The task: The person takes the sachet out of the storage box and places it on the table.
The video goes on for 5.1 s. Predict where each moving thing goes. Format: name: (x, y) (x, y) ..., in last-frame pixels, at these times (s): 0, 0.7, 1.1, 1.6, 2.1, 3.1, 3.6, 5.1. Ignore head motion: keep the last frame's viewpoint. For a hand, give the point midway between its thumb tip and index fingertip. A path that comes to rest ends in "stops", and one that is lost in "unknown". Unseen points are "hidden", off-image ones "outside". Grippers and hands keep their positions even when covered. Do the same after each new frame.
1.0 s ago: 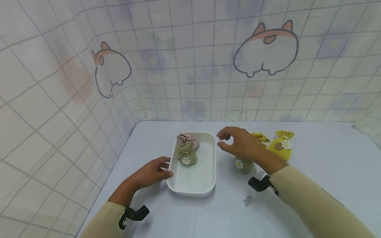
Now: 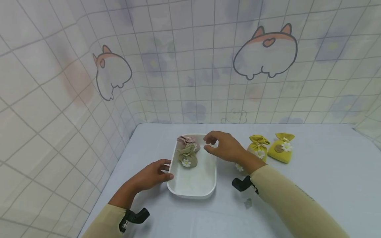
olive-green cloth sachet with white flower: (188, 158) (188, 158) (188, 158) (188, 158) (188, 158) (196, 159) (201, 157) (217, 146)
right hand: (203, 143) (198, 144) (196, 146) (194, 146) (192, 148) (196, 147) (202, 145) (219, 133)

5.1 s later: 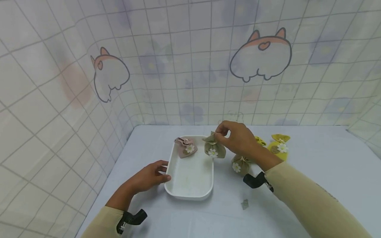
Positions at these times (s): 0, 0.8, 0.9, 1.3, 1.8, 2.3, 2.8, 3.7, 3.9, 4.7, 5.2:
olive-green cloth sachet with white flower: (214, 147) (229, 147) (230, 146) (237, 145) (249, 144) (262, 146) (269, 151) (275, 161) stops
right hand: (216, 135) (233, 134) (234, 133) (243, 131) (256, 132) (269, 132) (276, 136) (274, 138) (267, 139) (242, 136) (228, 137)

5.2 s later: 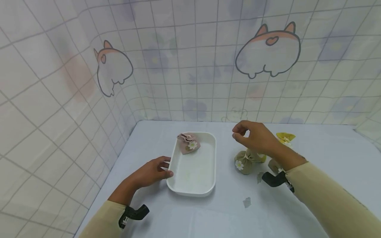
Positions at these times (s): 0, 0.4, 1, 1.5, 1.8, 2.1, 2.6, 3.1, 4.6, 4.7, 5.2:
pink cloth sachet with white flower: (189, 144) (189, 144) (189, 144) (189, 144) (189, 144) (189, 144) (189, 144) (188, 144) (190, 145) (192, 145) (197, 141)
right hand: (232, 134) (221, 134) (210, 136) (204, 138) (202, 139) (200, 138) (195, 139) (193, 140) (193, 137) (194, 136) (198, 132)

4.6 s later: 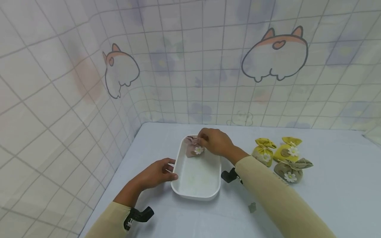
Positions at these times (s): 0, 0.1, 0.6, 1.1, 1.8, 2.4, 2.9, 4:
pink cloth sachet with white flower: (195, 147) (197, 148) (202, 144) (208, 142) (224, 143) (242, 146) (257, 150) (287, 162)
right hand: (197, 139) (198, 138) (203, 135) (210, 132) (225, 133) (245, 134) (261, 138) (292, 151)

